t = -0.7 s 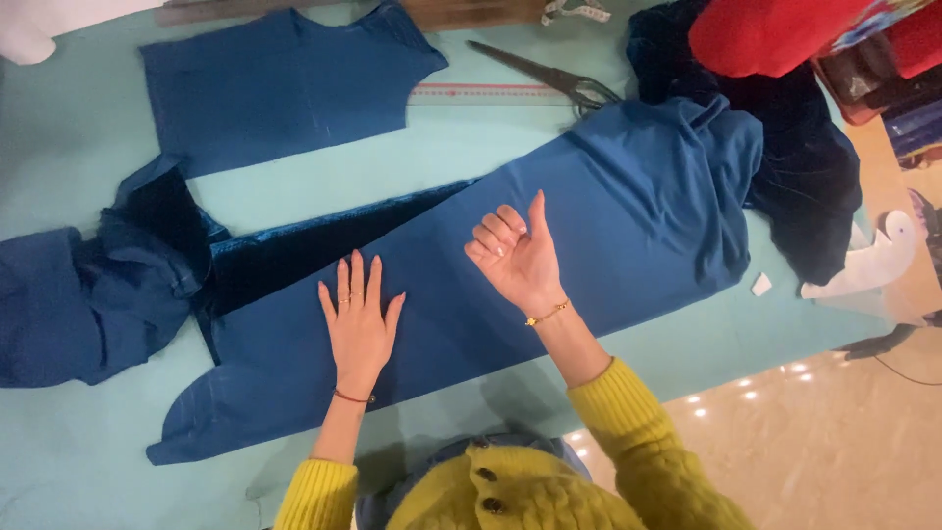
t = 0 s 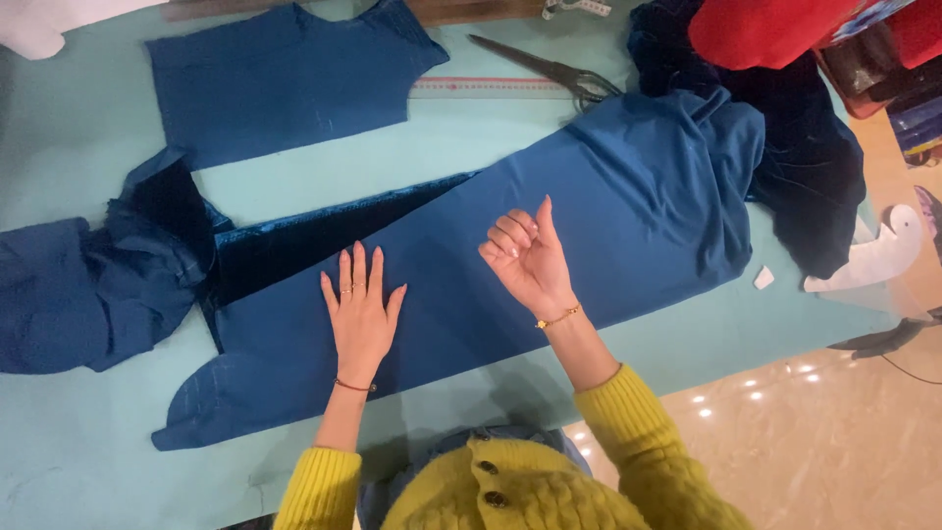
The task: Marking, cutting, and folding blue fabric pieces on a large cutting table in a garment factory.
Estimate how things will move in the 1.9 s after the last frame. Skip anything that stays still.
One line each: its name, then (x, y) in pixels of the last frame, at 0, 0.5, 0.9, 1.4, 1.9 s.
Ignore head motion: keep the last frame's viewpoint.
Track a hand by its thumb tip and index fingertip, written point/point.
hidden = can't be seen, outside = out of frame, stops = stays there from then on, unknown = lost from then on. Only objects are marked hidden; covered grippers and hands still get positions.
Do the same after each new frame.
left hand: (404, 286)/(381, 249) (413, 305)/(390, 269) (425, 321)/(404, 282) (427, 325)/(417, 286) (459, 349)/(450, 304)
right hand: (550, 200)/(537, 235) (547, 207)/(534, 234) (458, 260)/(458, 216) (455, 263)/(441, 238) (455, 266)/(445, 240)

